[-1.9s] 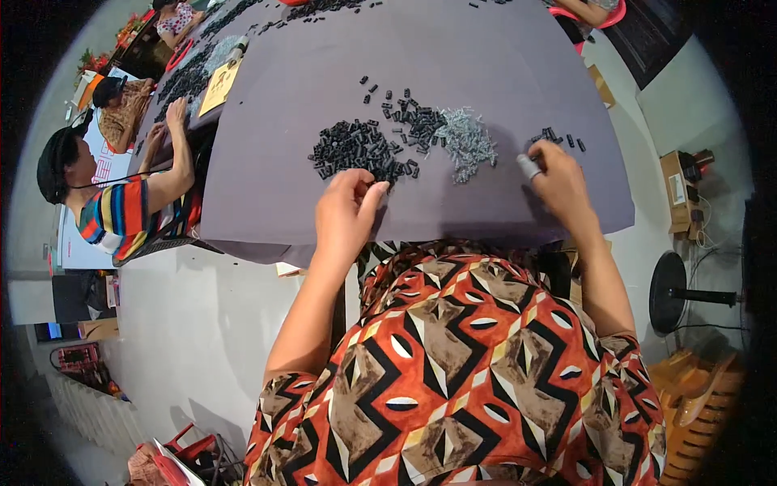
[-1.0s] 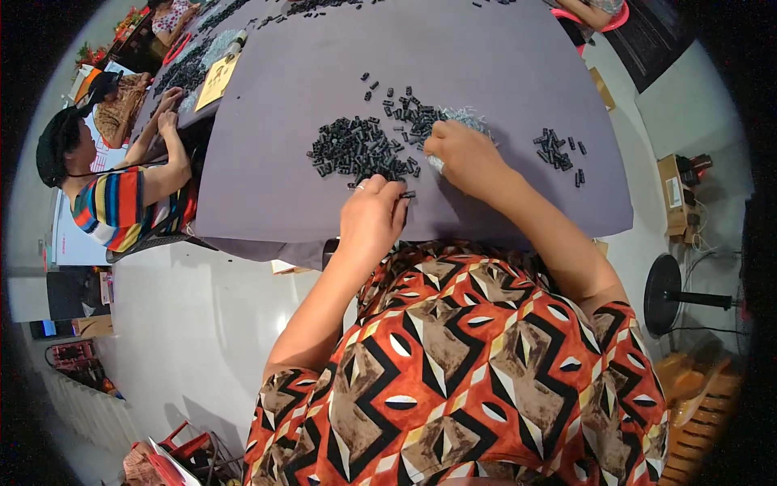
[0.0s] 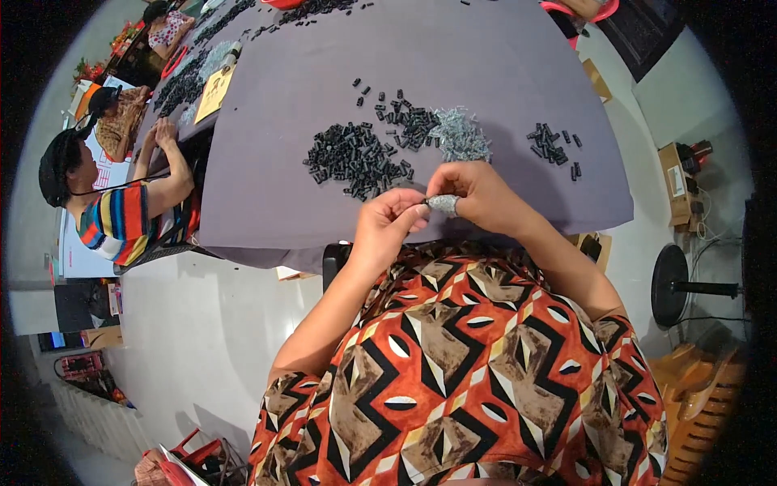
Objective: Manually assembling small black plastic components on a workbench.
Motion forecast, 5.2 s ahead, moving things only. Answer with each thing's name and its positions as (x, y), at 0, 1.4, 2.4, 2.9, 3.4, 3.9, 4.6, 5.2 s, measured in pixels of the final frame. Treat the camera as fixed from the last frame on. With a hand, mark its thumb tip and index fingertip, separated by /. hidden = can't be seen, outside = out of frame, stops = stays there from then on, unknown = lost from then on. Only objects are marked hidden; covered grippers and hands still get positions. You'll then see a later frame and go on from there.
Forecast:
small black plastic sleeve: (424, 200) (426, 204) (424, 216) (386, 232) (380, 230) (360, 221) (367, 191) (403, 200)
left hand: (421, 206)/(425, 201) (413, 200)/(420, 194) (414, 216)/(421, 211) (380, 234)/(384, 229) (376, 236)/(378, 231) (358, 226)/(359, 220) (368, 198)/(369, 194) (402, 205)/(406, 202)
right hand: (437, 205)/(436, 201) (436, 211)/(437, 203) (438, 227)/(416, 210) (401, 211)/(387, 201) (383, 206)/(368, 199) (395, 195)/(381, 187) (394, 192)/(383, 180) (420, 200)/(415, 191)

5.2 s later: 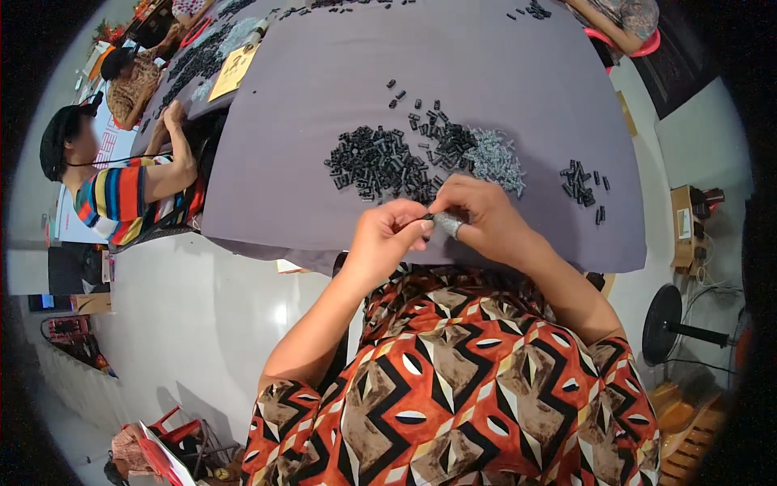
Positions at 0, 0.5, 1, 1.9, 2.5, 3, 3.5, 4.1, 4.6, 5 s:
small black plastic sleeve: (427, 217) (444, 233) (454, 217) (450, 222) hidden hidden hidden hidden hidden hidden
left hand: (425, 222)/(429, 219) (443, 236)/(448, 234) (450, 228)/(452, 223) (448, 227)/(454, 232) (448, 229)/(455, 237) (446, 218)/(451, 207) (440, 206)/(449, 193) (440, 198)/(448, 185) (442, 228)/(443, 220) (443, 225)/(446, 220)
right hand: (446, 222)/(443, 212) (466, 236)/(456, 226) (466, 241)/(457, 202) (440, 241)/(459, 224) (440, 242)/(456, 229) (548, 185)/(560, 174) (488, 229)/(487, 216) stops

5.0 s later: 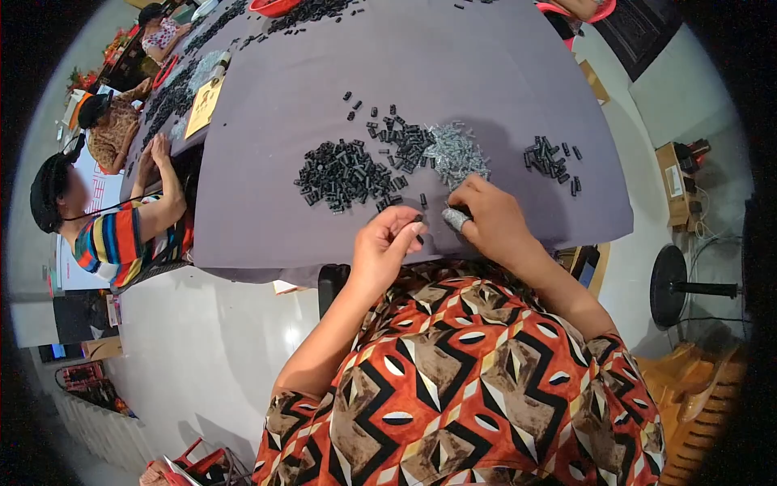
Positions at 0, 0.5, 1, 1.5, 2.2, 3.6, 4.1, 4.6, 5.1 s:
small black plastic sleeve: (418, 219) (421, 223) (423, 226) (414, 215) (425, 223) (406, 224) (393, 219) (414, 218) (422, 234)
small black plastic cap: (422, 199) (422, 199) (422, 199) (422, 199) (422, 199) (422, 199) (420, 207) (418, 216) hidden
left hand: (416, 225)/(418, 220) (418, 229)/(421, 220) (420, 232)/(422, 224) (412, 221)/(416, 212) (413, 219)/(420, 216) (398, 225)/(408, 228) (384, 213)/(402, 224) (407, 213)/(418, 231) (417, 219)/(424, 237)
right hand: (460, 216)/(456, 203) (454, 221)/(450, 208) (447, 230)/(445, 219) (446, 225)/(446, 212) (446, 233)/(443, 217) (440, 203)/(433, 189) (436, 202)/(428, 190) (430, 221)/(427, 211) (452, 230)/(433, 225)

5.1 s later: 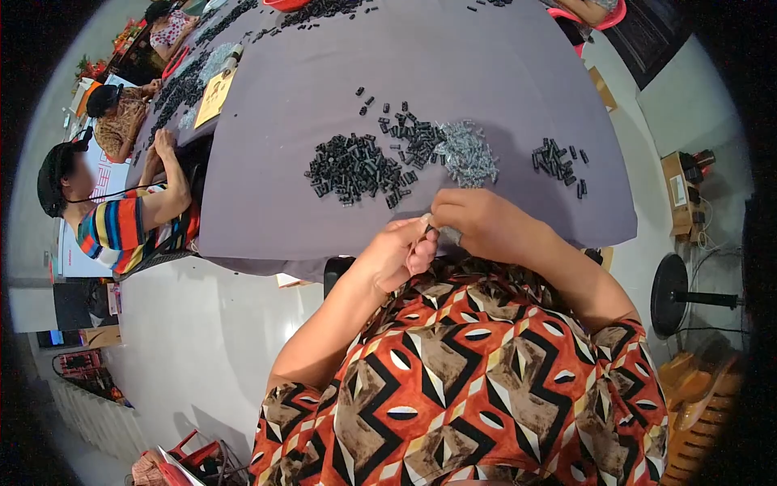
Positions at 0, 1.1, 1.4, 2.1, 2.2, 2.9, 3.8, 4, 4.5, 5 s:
small black plastic sleeve: (429, 230) (433, 224) (434, 213) hidden hidden hidden hidden hidden hidden hidden
left hand: (424, 215)/(430, 233) (427, 210)/(439, 234) (421, 207)/(436, 222) (432, 223)/(442, 227) (430, 224)/(439, 229) (373, 188)/(386, 186) (384, 210)/(381, 196) stops
right hand: (459, 227)/(440, 222) (446, 223)/(445, 219) (433, 237)/(438, 204) (439, 237)/(447, 224) (433, 237)/(444, 226) (532, 162)/(540, 147) (478, 213)/(472, 196) stops

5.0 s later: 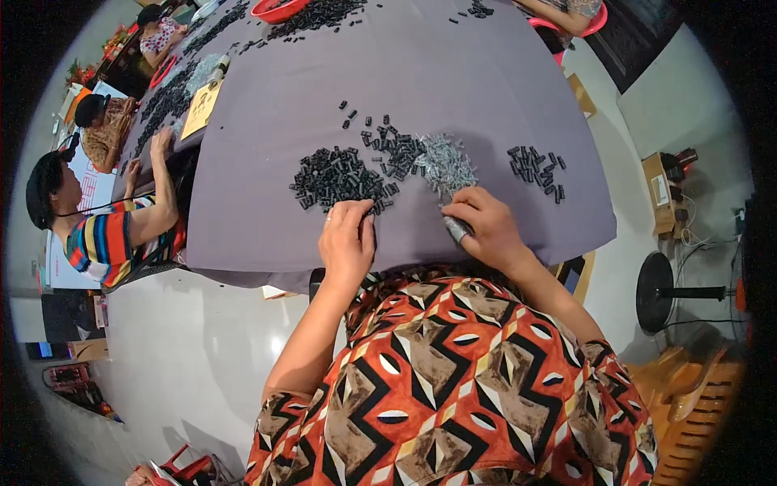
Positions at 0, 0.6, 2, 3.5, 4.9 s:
left hand: (368, 219)/(369, 207) (367, 220)/(369, 208) (368, 217)/(367, 206) (405, 232)/(406, 221) (402, 224)/(408, 219)
right hand: (461, 221)/(454, 207) (459, 228)/(447, 213) (457, 218)/(451, 203) (433, 230)/(428, 219) (435, 242)/(433, 229)

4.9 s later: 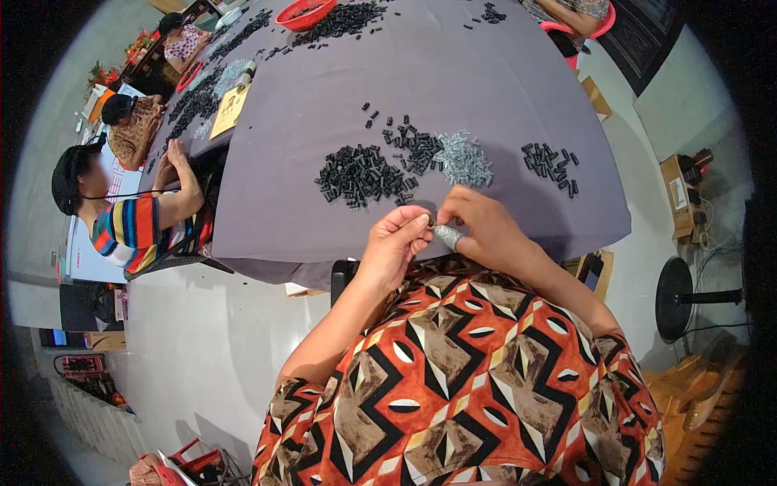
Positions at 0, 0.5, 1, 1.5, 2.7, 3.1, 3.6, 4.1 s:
small black plastic sleeve: (431, 222) (435, 230) hidden hidden (421, 222) (423, 227) (426, 231) (428, 252)
left hand: (421, 218)/(426, 213) (426, 222)/(430, 221) (431, 223)/(440, 226) (425, 234)/(433, 235) (412, 221)/(419, 226) (413, 224)/(421, 228) (419, 232)/(429, 234) (422, 245)/(431, 256)
right hand: (451, 235)/(450, 221) (456, 235)/(452, 222) (446, 235)/(450, 223) (443, 229)/(438, 219) (433, 219)/(426, 212) (431, 228)/(429, 222) (437, 236)/(435, 230) (445, 251)/(440, 241)

